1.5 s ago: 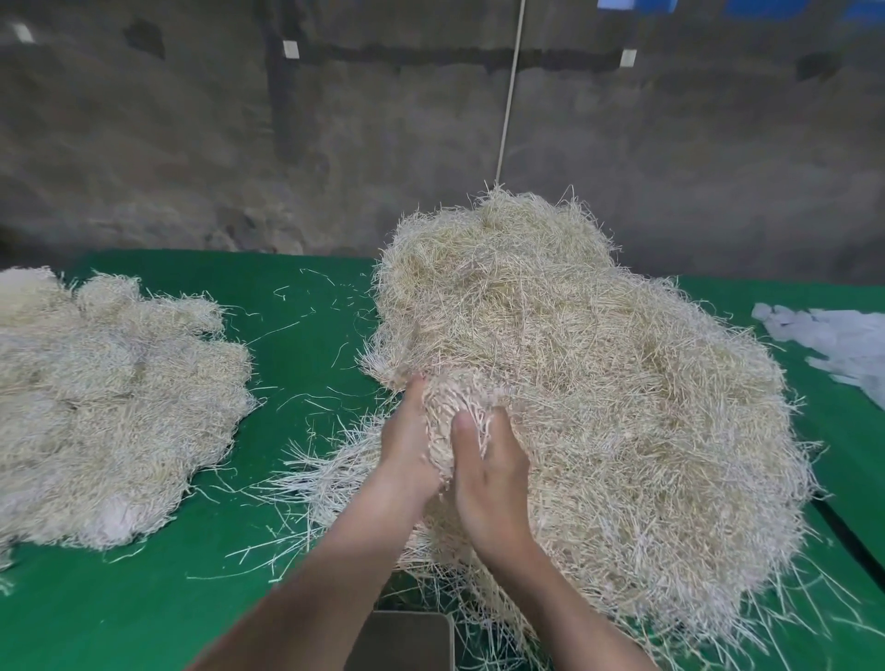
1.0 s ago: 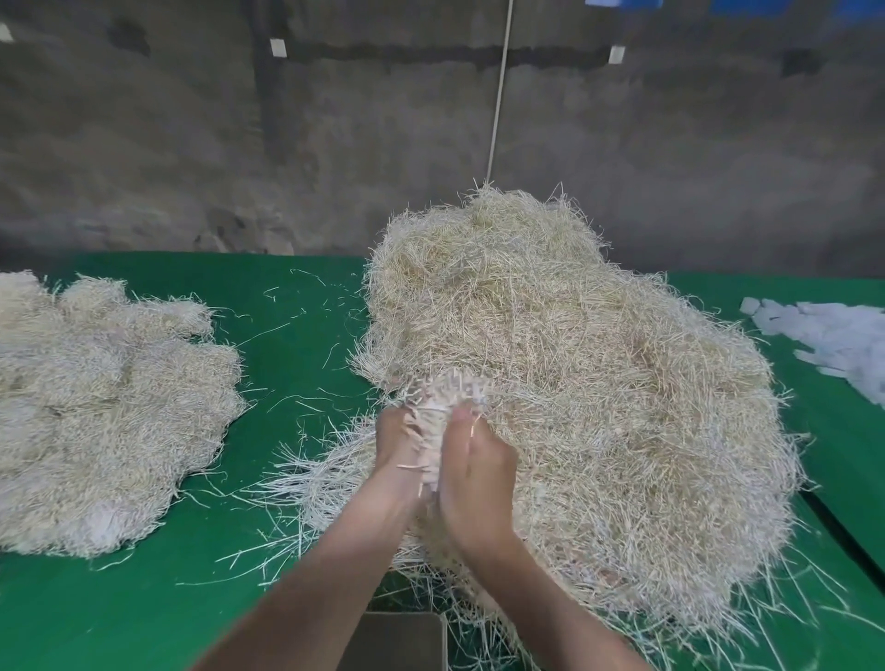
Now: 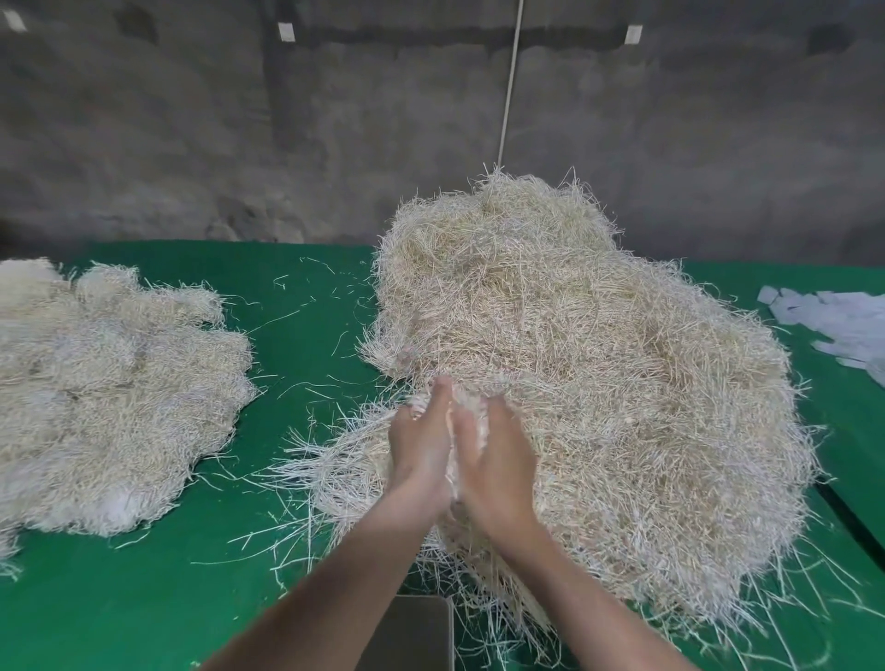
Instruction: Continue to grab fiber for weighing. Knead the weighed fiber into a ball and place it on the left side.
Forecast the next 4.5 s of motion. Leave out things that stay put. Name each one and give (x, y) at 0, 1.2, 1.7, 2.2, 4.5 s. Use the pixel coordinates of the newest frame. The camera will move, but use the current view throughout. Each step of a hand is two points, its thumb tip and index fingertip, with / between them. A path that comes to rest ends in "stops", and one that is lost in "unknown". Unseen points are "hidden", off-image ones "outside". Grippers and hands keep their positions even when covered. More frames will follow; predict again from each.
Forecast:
ball of pale fiber: (459, 436) (452, 430) (469, 468) (444, 431) (195, 373)
left hand: (444, 370)/(449, 398) (433, 373)/(429, 389) (475, 385)/(443, 389) (458, 415)/(410, 429) (211, 372)/(198, 352)
right hand: (457, 409)/(458, 405) (455, 420)/(445, 431) (498, 390)/(490, 369) (451, 392)/(483, 374) (337, 551)/(349, 523)

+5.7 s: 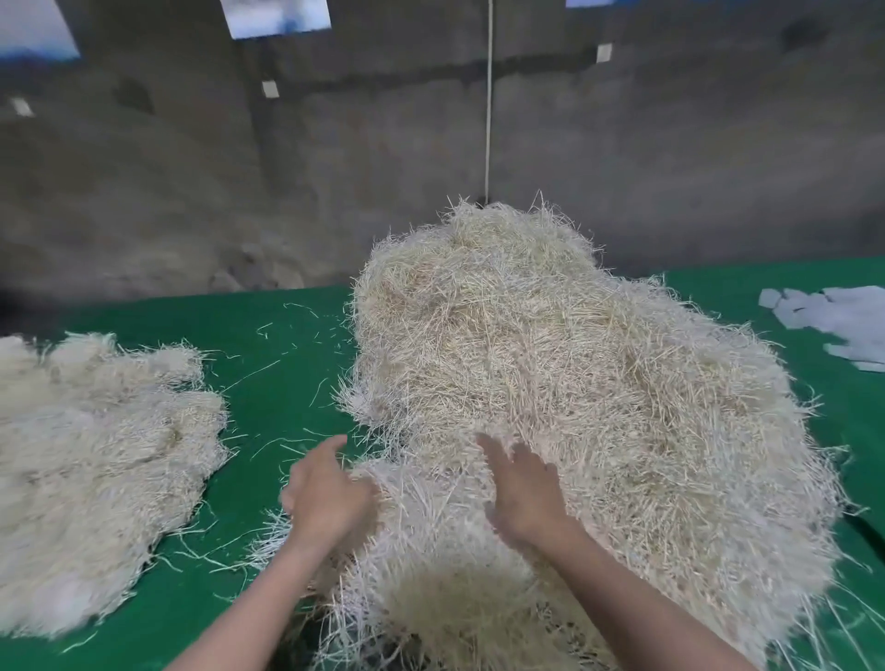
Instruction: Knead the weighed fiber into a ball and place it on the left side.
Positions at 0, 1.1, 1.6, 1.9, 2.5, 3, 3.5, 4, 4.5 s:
bunch of pale fiber: hidden (459, 369) (443, 382) (423, 312) (397, 324) (395, 360) (397, 398) (448, 404) (415, 380)
left hand: (361, 481)/(342, 428) (521, 416)/(488, 369) (465, 374)/(424, 359) (443, 324)/(435, 313) (421, 317)/(422, 316) (404, 331)/(397, 327) (397, 358)/(391, 364) (401, 401)/(405, 408) (362, 375)/(369, 383)
right hand: (489, 502)/(481, 424) (447, 362)/(469, 332) (492, 498)/(494, 434) (520, 534)/(528, 476) (431, 448)/(457, 391) (495, 447)/(520, 402) (486, 469)/(494, 437) (506, 466)/(492, 417) (474, 466)/(479, 410)

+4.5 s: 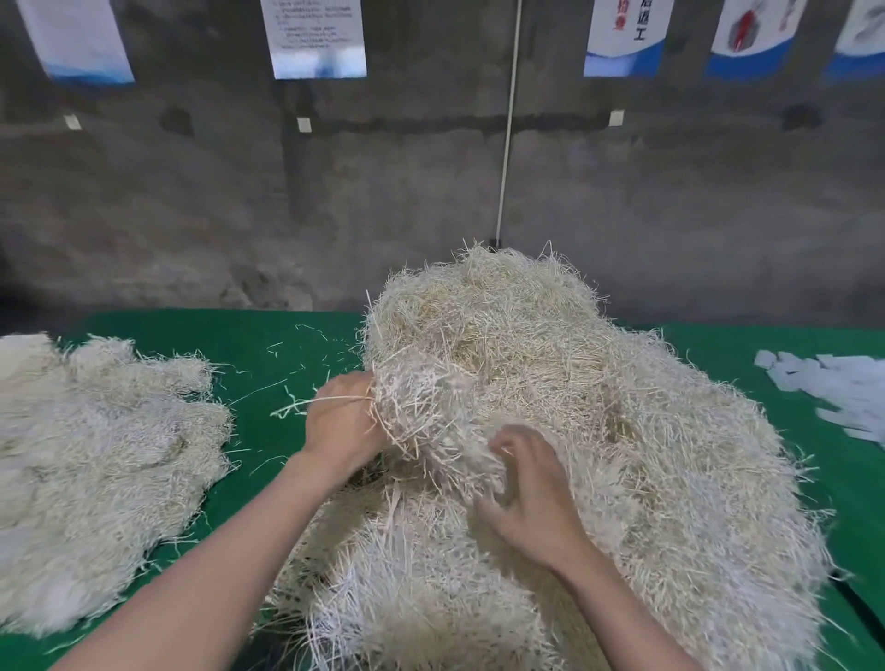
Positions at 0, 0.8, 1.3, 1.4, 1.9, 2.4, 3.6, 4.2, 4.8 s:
bunch of pale fiber: (423, 408) (403, 354) (454, 456) (436, 461) (427, 389) (410, 349) (375, 309) (374, 284) (426, 396)
left hand: (375, 399)/(380, 408) (362, 354)/(366, 375) (390, 484)/(397, 465) (363, 472)/(362, 472) (373, 377)/(403, 324) (351, 349)/(372, 344) (362, 298)/(395, 320) (353, 265)/(395, 283) (393, 416)/(406, 370)
right hand: (472, 495)/(481, 442) (439, 450)/(468, 426) (495, 492)/(490, 477) (481, 469)/(474, 451) (476, 505)/(476, 470) (484, 483)/(483, 471) (479, 486)/(473, 483) (395, 427)/(403, 353) (424, 353)/(416, 355)

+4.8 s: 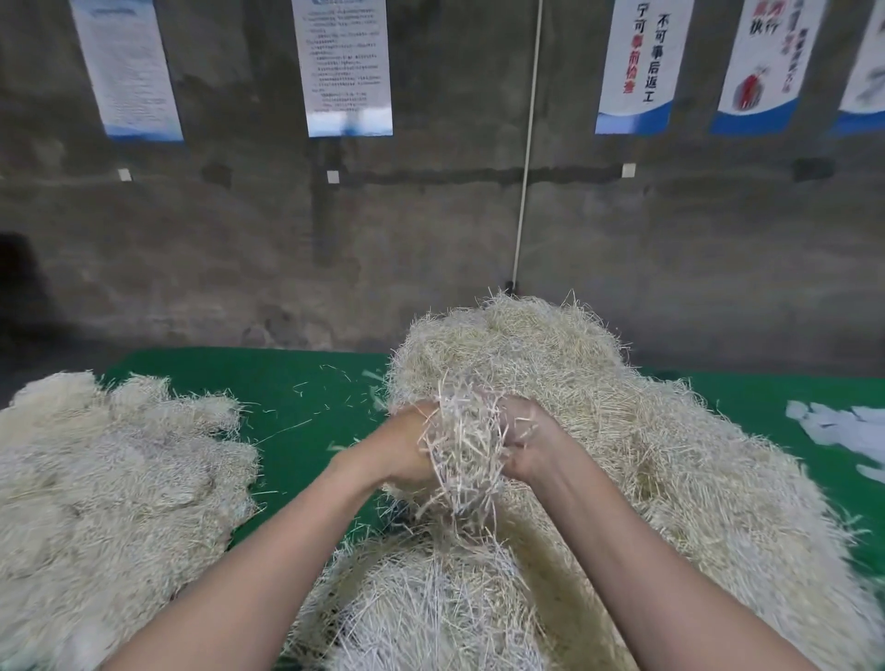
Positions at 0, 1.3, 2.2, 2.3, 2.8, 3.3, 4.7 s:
bunch of pale fiber: (463, 445) (514, 347) (398, 443) (372, 474) outside outside outside
left hand: (430, 464)/(442, 417) (468, 509)/(457, 511) (382, 380)/(350, 348) (359, 403)/(341, 366) outside outside outside
right hand: (463, 403)/(456, 405) (529, 332)/(521, 351) (390, 362)/(394, 362) (343, 414)/(366, 404) outside outside outside

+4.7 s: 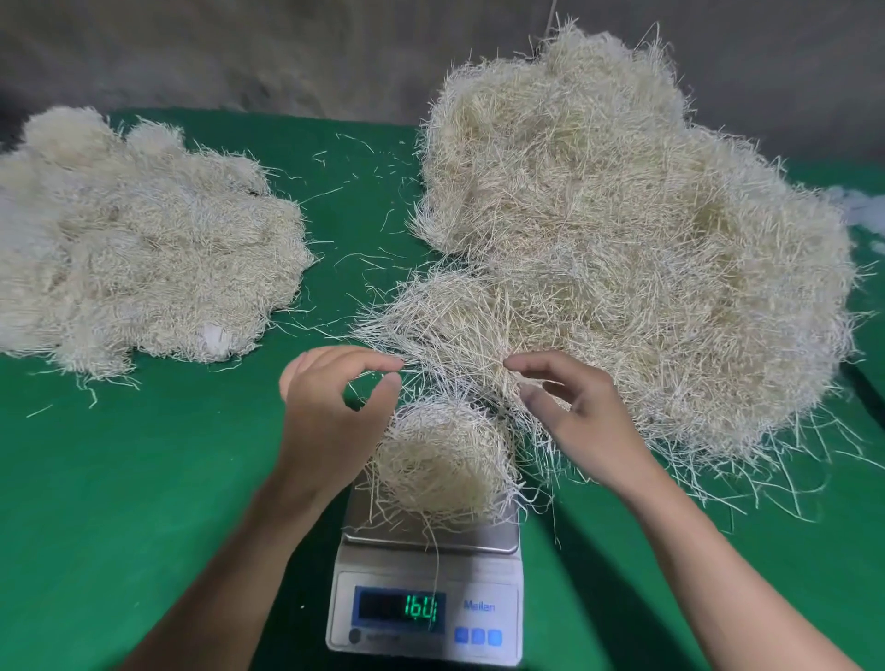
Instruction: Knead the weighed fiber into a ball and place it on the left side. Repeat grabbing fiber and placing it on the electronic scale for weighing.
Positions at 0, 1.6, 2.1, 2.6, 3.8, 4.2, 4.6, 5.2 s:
bunch of pale fiber: (440, 463) (423, 403) (449, 343) (480, 270) (505, 284) (503, 270) (498, 283) (494, 265)
right hand: (515, 385)/(501, 361) (443, 426)/(412, 337) unknown

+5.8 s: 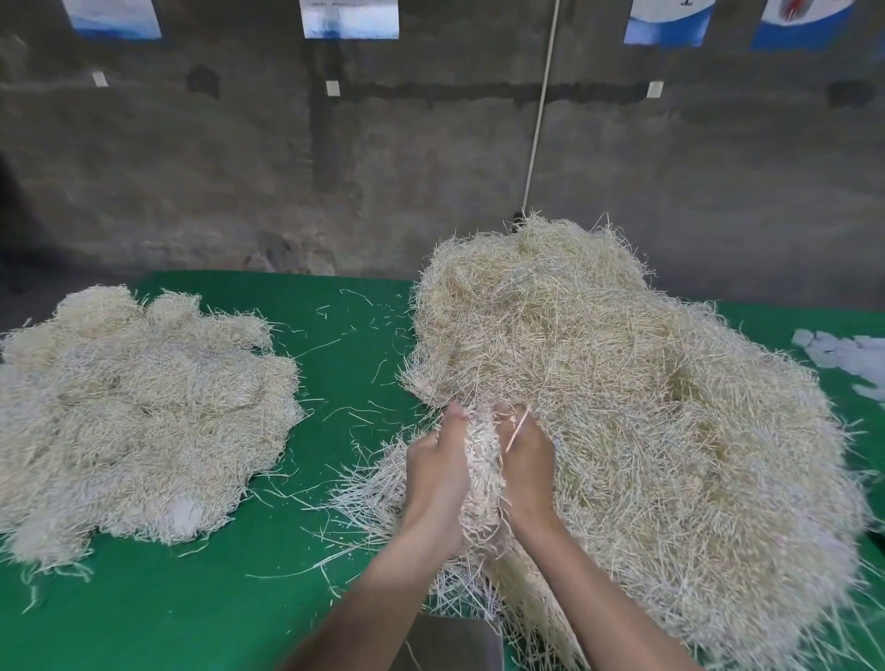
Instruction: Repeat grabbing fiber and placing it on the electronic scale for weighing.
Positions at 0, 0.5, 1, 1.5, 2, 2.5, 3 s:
bunch of pale fiber: (481, 473) (458, 522) (447, 489) (464, 516) (461, 509) (448, 500) (461, 440)
left hand: (449, 402)/(468, 433) (458, 423)/(467, 444) (429, 428)/(452, 448) (442, 435)/(444, 480) (423, 428)/(443, 444) (434, 446)/(398, 456) (431, 390)/(418, 394)
right hand: (497, 402)/(484, 419) (472, 410)/(464, 386) (458, 458)/(452, 486) (477, 455)/(464, 445) (488, 446)/(482, 441) (432, 526)/(486, 437) (489, 385)/(501, 398)

